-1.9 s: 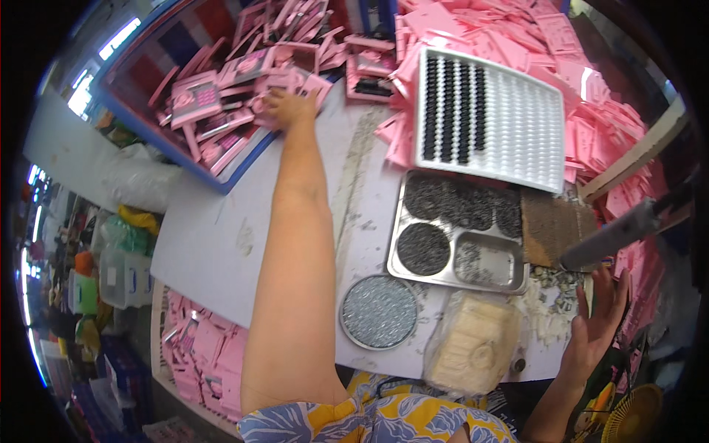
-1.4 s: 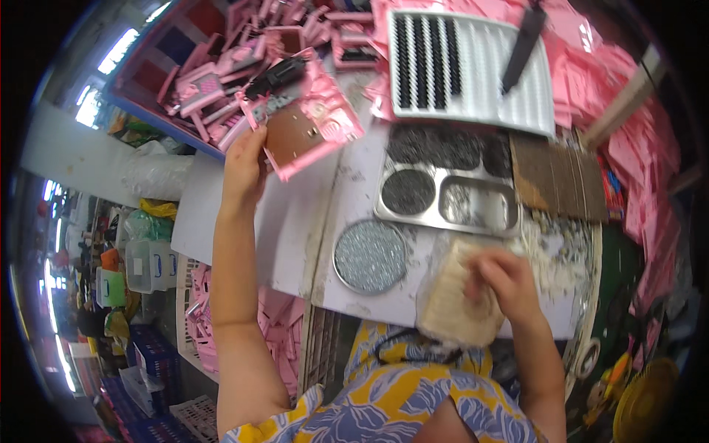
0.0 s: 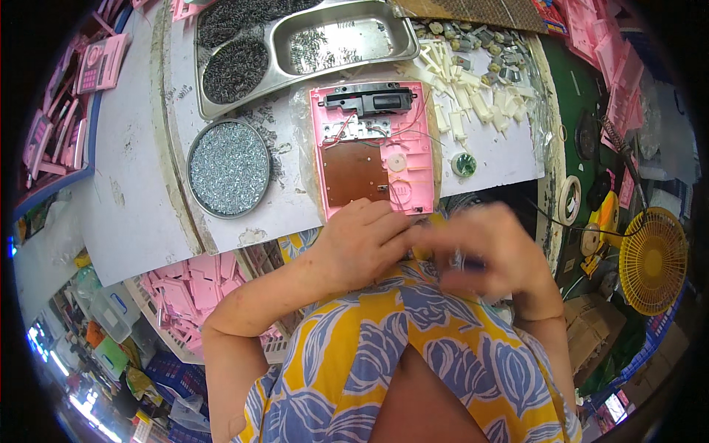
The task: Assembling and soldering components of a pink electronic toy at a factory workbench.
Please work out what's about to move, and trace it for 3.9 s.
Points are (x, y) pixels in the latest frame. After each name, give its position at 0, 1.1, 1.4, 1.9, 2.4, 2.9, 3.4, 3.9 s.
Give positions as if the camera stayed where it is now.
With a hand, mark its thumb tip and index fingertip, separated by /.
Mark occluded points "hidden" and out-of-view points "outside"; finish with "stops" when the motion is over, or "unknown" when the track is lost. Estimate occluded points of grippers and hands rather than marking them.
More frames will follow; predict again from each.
small round black speaker: hidden hidden hidden outside (414, 181) (407, 186) stops
left hand: (399, 253)/(420, 236) (343, 231)/(345, 215) (341, 233)/(341, 216) (352, 236)/(353, 221) (348, 235)/(347, 218) (348, 232)/(346, 214) (342, 38)/(338, 29) (369, 110)/(368, 96)
right hand: (438, 277)/(410, 235) (357, 234)/(367, 224) outside outside (424, 185)/(427, 174) (412, 197)/(422, 189) (462, 124)/(476, 119) (467, 151)/(470, 127)

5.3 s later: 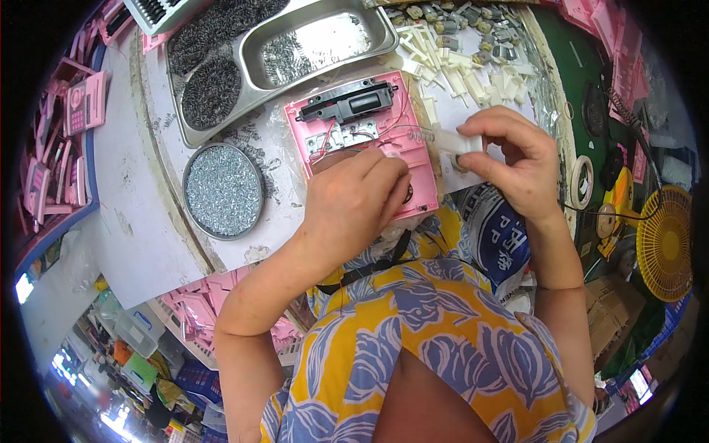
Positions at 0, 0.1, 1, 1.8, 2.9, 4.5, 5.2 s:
white plastic latch: (456, 141) (455, 137) (404, 161) stops
small metal spring: (424, 132) (421, 131) (382, 166) stops
small gray motor: hidden hidden hidden (480, 34) (520, 136) (423, 190) (415, 216)
left hand: (402, 184)/(397, 177) (412, 178)/(407, 172) (388, 210)/(378, 171) (377, 194)/(384, 144) outside (404, 211)/(390, 171) (400, 226)/(396, 213)
right hand: (462, 163)/(460, 131) (461, 158)/(462, 126) (423, 167)/(418, 150) (477, 45)/(479, 23) (532, 160)/(506, 108) (423, 217)/(415, 166) (430, 224)/(419, 213)

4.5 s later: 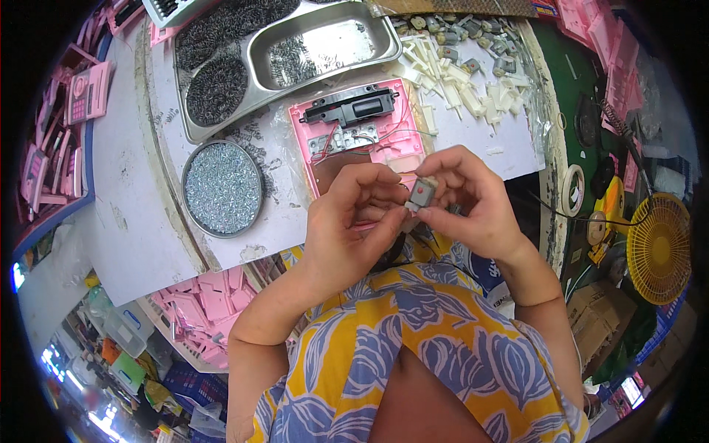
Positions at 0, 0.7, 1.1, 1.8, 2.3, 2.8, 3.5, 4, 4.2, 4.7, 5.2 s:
small gray motor: (421, 194) (413, 217) (425, 199) (440, 173) (398, 132) hidden hidden hidden hidden (400, 131) (400, 131)
left hand: (401, 213)/(390, 174) (398, 227)/(395, 214) (394, 197)/(395, 176) (356, 156)/(354, 149) (343, 160)/(340, 154) (358, 143)/(347, 120) (358, 159)/(360, 145) (341, 170)/(340, 158) (340, 169)/(337, 157) (321, 161)/(310, 133) (371, 159)/(371, 154)
right hand: (420, 219)/(414, 170) (426, 226)/(418, 214) (437, 208)/(431, 195) (437, 177)/(445, 162) (414, 139)/(412, 121) (382, 143)/(382, 133) (396, 150)/(396, 138) (370, 152)/(367, 142) (373, 152)/(372, 144) (404, 162)/(404, 150) (504, 158)/(509, 150)

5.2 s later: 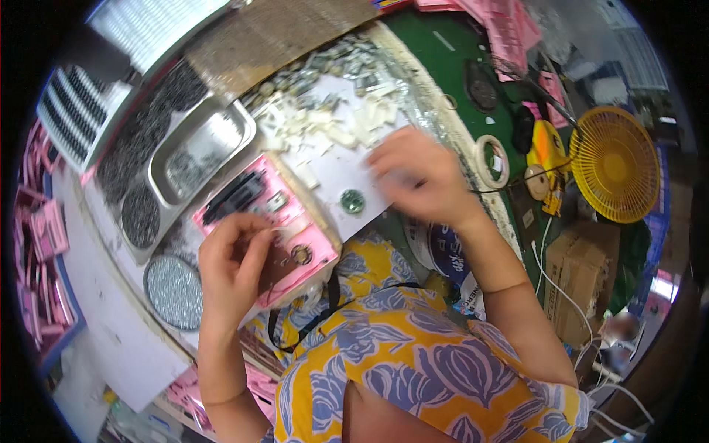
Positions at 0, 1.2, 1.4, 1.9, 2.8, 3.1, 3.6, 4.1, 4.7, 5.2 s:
black-handled soldering iron: (548, 102) (290, 193) (296, 198) (385, 213) (373, 218) (371, 219) (392, 203) (388, 203) (381, 208) (366, 209)
left hand: (263, 237)/(263, 232) (266, 232)/(265, 224) (273, 233)/(271, 227) (276, 215)/(268, 208) stops
right hand: (385, 177)/(384, 168) (284, 226)/(265, 176) (290, 219)/(270, 194) (365, 225)/(371, 196) (355, 230)/(358, 204) (357, 232)/(357, 209) (380, 218)/(384, 189) (378, 218)/(381, 191) (368, 222)/(371, 195) (352, 220)/(354, 199)

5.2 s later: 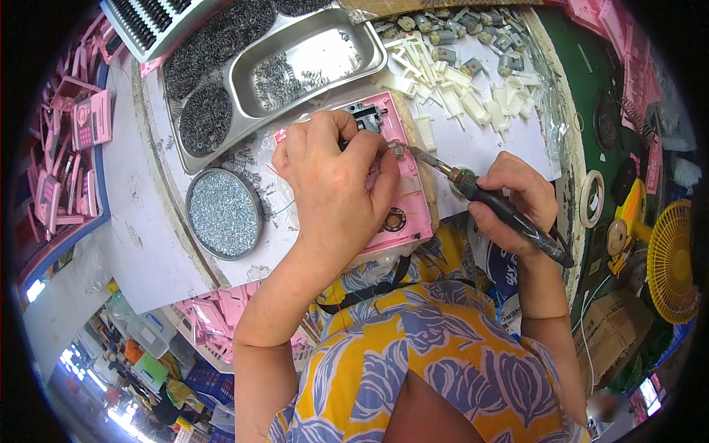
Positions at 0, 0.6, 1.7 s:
black-handled soldering iron: (487, 198) (498, 201) (420, 139)
left hand: (384, 160)/(377, 155) (387, 157)/(377, 150) (346, 161)/(343, 155)
right hand: (467, 203)/(482, 182) (479, 205)/(493, 182) (387, 170)/(380, 104)

